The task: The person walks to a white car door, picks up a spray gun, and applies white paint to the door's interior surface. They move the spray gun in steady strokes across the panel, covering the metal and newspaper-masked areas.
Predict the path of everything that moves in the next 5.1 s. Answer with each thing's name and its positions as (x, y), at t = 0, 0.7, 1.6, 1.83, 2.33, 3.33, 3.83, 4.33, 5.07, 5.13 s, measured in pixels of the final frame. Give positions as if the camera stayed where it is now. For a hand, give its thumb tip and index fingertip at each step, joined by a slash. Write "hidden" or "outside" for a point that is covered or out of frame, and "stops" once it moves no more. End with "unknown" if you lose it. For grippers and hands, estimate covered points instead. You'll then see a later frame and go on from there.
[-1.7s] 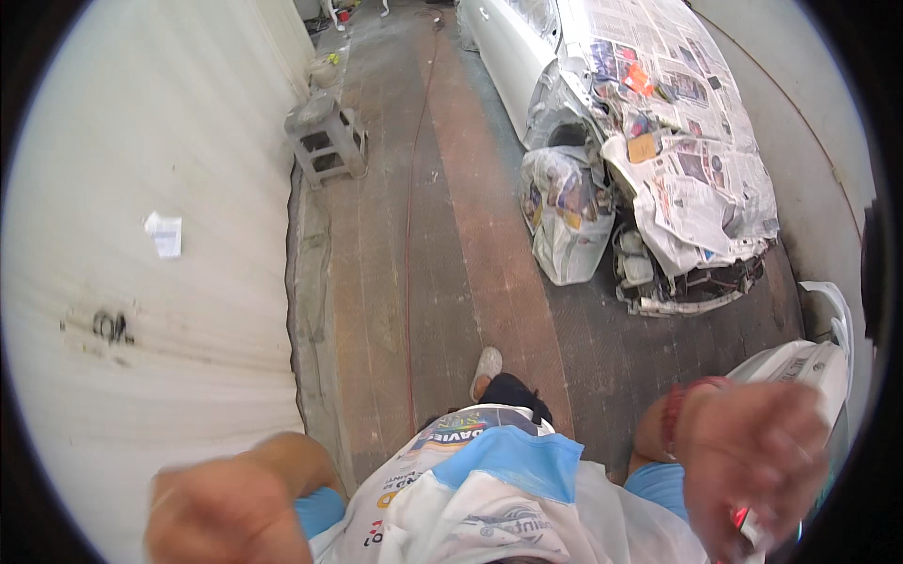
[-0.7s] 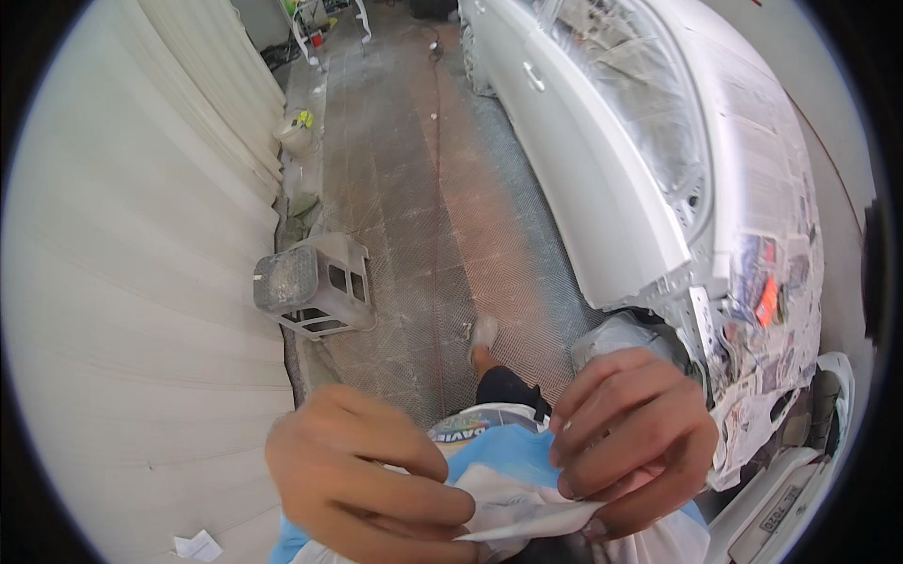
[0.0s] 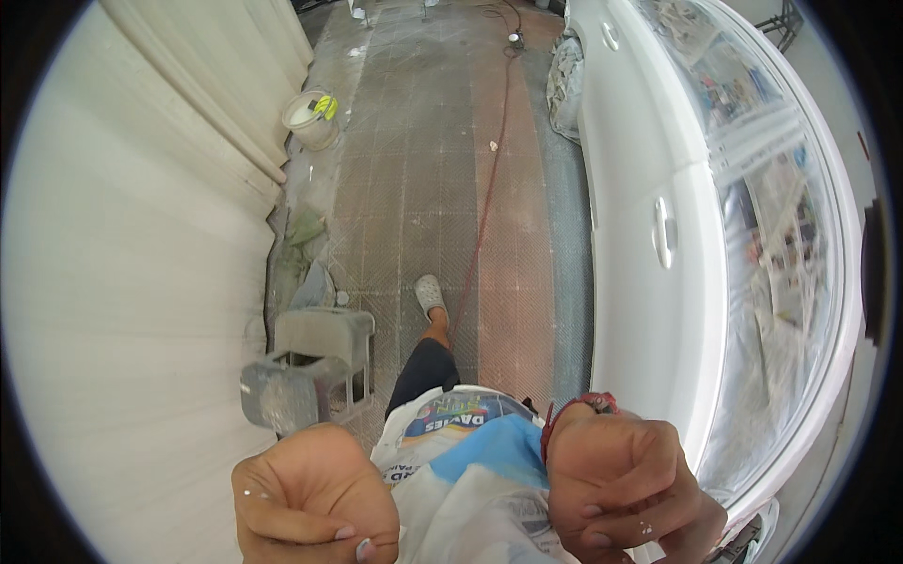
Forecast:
spray gun with paint cup: (515, 41) (515, 41) (515, 41) (515, 41) (515, 41) (516, 43) outside outside outside outside
red air hose: (491, 190) (491, 190) (491, 190) (491, 190) (491, 190) (491, 190) outside outside outside outside
right hand: outside outside (504, 43)/(513, 51) (502, 59)/(509, 71) outside (521, 42)/(516, 47) outside outside outside outside

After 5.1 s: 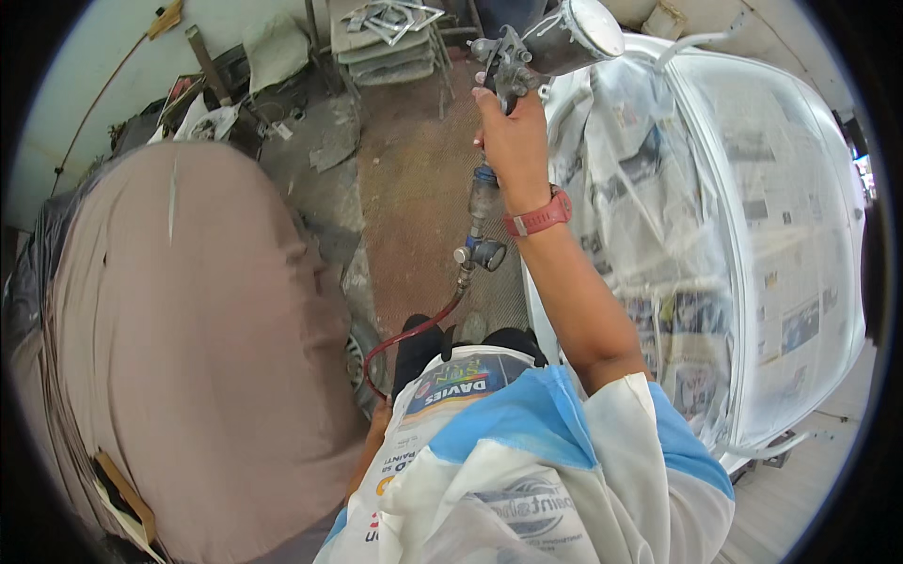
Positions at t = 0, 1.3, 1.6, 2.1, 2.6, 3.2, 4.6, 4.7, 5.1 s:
spray gun with paint cup: (516, 62) outside outside outside (682, 11) (684, 35) (691, 21) (683, 15) outside
red air hose: (402, 336) (559, 68) (603, 69) (606, 76) (627, 60) hidden hidden hidden (653, 25)
left hand: (389, 386)/(387, 384) (515, 13)/(518, 14) outside (585, 13)/(590, 19) outside/(599, 3) outside (668, 26)/(663, 24) (662, 20)/(657, 18) (645, 4)/(643, 2)
right hand: (478, 84)/(489, 77) outside outside outside (672, 13)/(684, 14) (670, 36)/(681, 42) (688, 23)/(688, 30) (681, 18)/(680, 23) outside/(661, 3)

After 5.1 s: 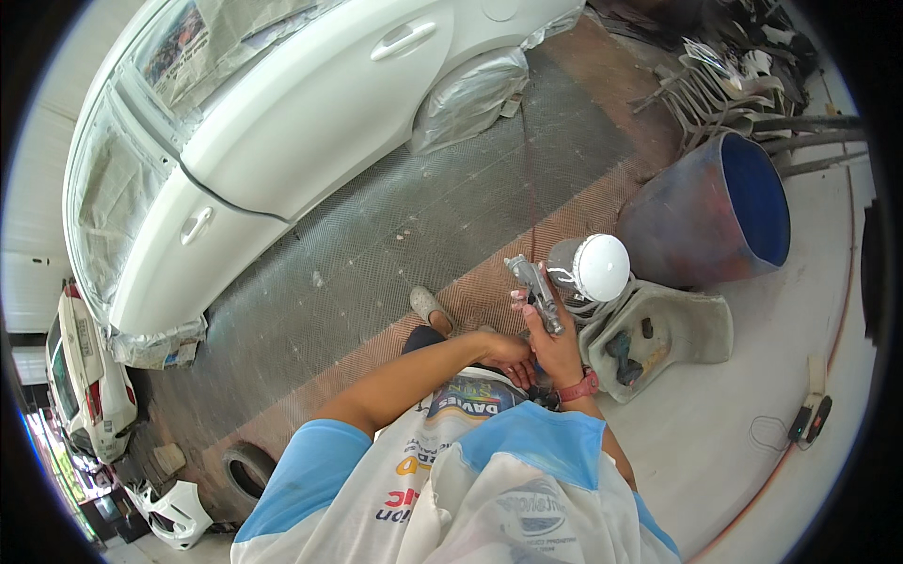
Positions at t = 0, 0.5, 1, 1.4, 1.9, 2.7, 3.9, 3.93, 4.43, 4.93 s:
spray gun with paint cup: (547, 288) (546, 305) (576, 307) (589, 287) (595, 185) (668, 105) (620, 74) (621, 73) (616, 79) (612, 79)
red air hose: (529, 183) (573, 171) (583, 179) (579, 175) (546, 125) (535, 68) (568, 63) (569, 63) (562, 76) (556, 84)
white rear car door with masked window: (303, 106) (303, 106) (303, 106) (303, 106) (303, 106) (347, 41) (392, 62) (391, 62) (430, 69) (462, 63)
left hand: (538, 359)/(536, 376) (548, 364)/(545, 370) (570, 361)/(567, 367) (588, 344)/(585, 351) (576, 254)/(572, 252) outside outside outside outside outside
right hand: (526, 309)/(538, 267) (534, 327)/(538, 295) (563, 332)/(563, 303) (575, 312)/(576, 286) (586, 202)/(589, 175) (657, 104)/(651, 114) (623, 80)/(615, 85) (622, 80)/(614, 85) (620, 89)/(609, 84) (617, 89)/(605, 84)

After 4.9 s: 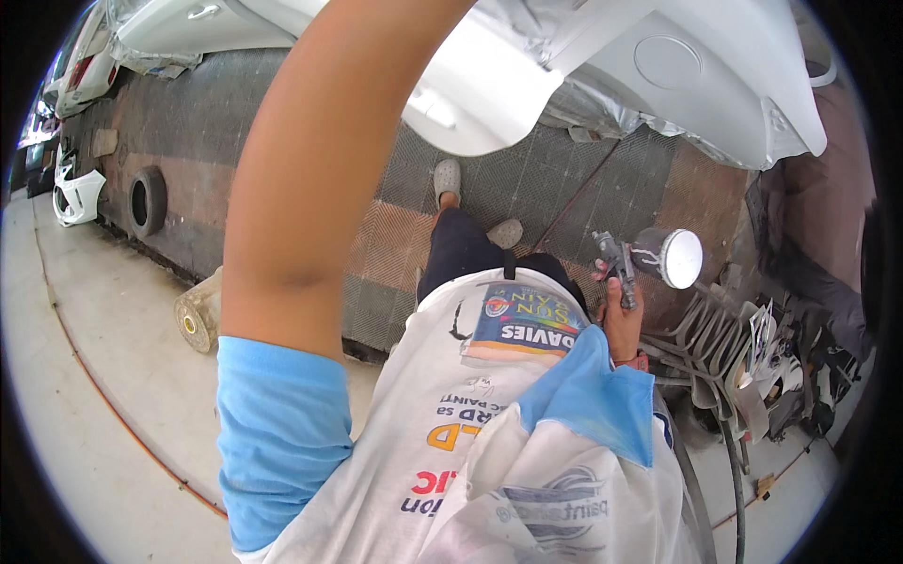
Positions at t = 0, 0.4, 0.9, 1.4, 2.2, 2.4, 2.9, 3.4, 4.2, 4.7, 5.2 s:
spray gun with paint cup: (626, 264) (617, 254) (609, 188) (550, 99) outside outside outside (345, 26) hidden hidden (35, 291)
red air hose: (576, 193) (608, 186) (567, 232) (533, 201) (495, 54) (525, 23) hidden hidden outside outside (746, 370)
white rear car door with masked window: (473, 78) (366, 41) (228, 127) (205, 121) (213, 89) (207, 87) (207, 43) (207, 43) (213, 70) (199, 107) (196, 167)
left hand: outside (547, 76)/(483, 10) (175, 326)/(81, 280) (112, 305)/(85, 287) (113, 310)/(83, 312) (117, 248)/(75, 268) (322, 10)/(197, 5) outside (162, 213)/(95, 312) (180, 243)/(130, 322) (320, 201)/(254, 215)
right hand: (611, 280)/(618, 256) (593, 270)/(611, 236) (590, 206)/(599, 176) (534, 114)/(534, 103) outside outside outside/(346, 3) (360, 41)/(347, 52) unknown

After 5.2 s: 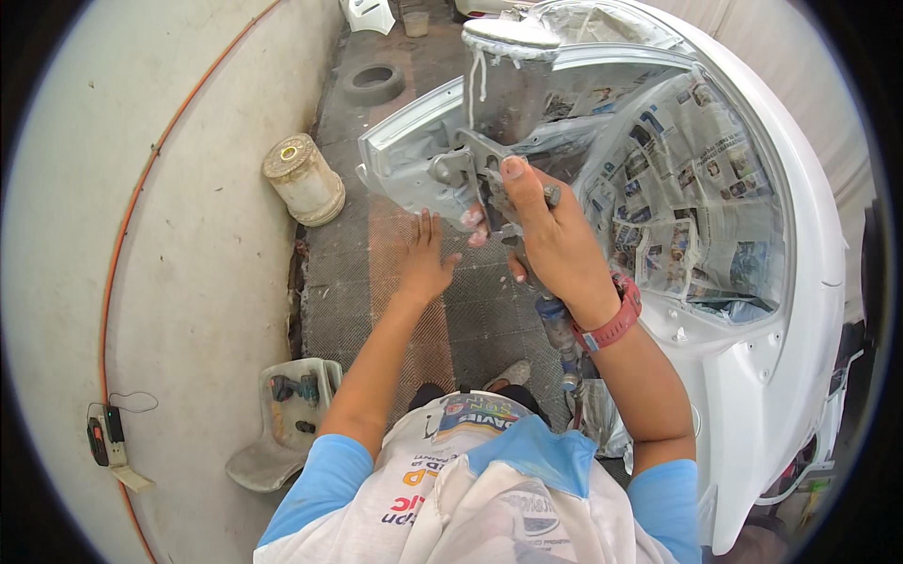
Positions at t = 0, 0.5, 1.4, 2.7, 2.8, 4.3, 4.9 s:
spray gun with paint cup: (491, 158) (689, 89) (695, 111) (607, 186) (603, 190) (499, 219) (509, 213)
red air hose: (576, 416) (625, 378) (613, 225) (570, 279) (569, 280) (501, 307) (502, 301)
white rear car door with masked window: (437, 152) (506, 149) (509, 144) (487, 124) (487, 124) (449, 180) (455, 188)
left hand: (456, 258)/(432, 216) (442, 252)/(420, 208) (416, 263)/(396, 223) (408, 216)/(389, 198) (411, 215)/(393, 196) (472, 237)/(469, 219) (488, 243)/(488, 231)
right hand: (509, 159)/(475, 185) (705, 82)/(672, 104) (688, 116)/(695, 107) (607, 192)/(605, 178) (603, 197)/(600, 182) (507, 222)/(488, 224) (515, 210)/(498, 213)

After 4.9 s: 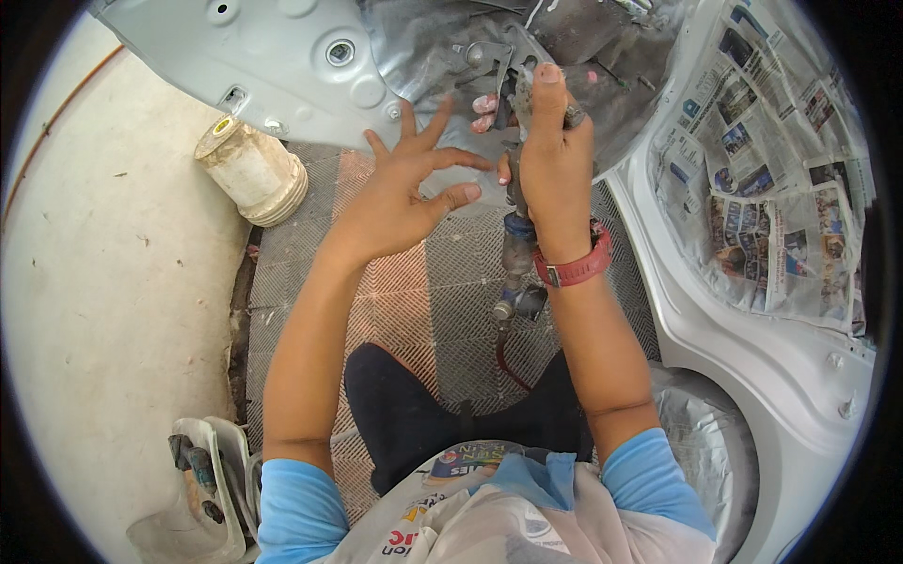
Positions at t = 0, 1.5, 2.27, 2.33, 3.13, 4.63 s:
spray gun with paint cup: (529, 82) (503, 154) (482, 185) (482, 186) outside hidden
red air hose: (506, 367) hidden hidden hidden (477, 460) (477, 463)
white rear car door with masked window: (388, 56) outside outside outside outside outside
left hand: (478, 198)/(481, 168) (490, 193)/(492, 177) (511, 164)/(423, 73) (515, 156)/(423, 66) (391, 149)/(385, 87) (367, 167)/(346, 145)
right hand: (549, 63)/(496, 95) (466, 194)/(481, 147) (449, 238)/(460, 196) (450, 237)/(461, 193) outside unknown

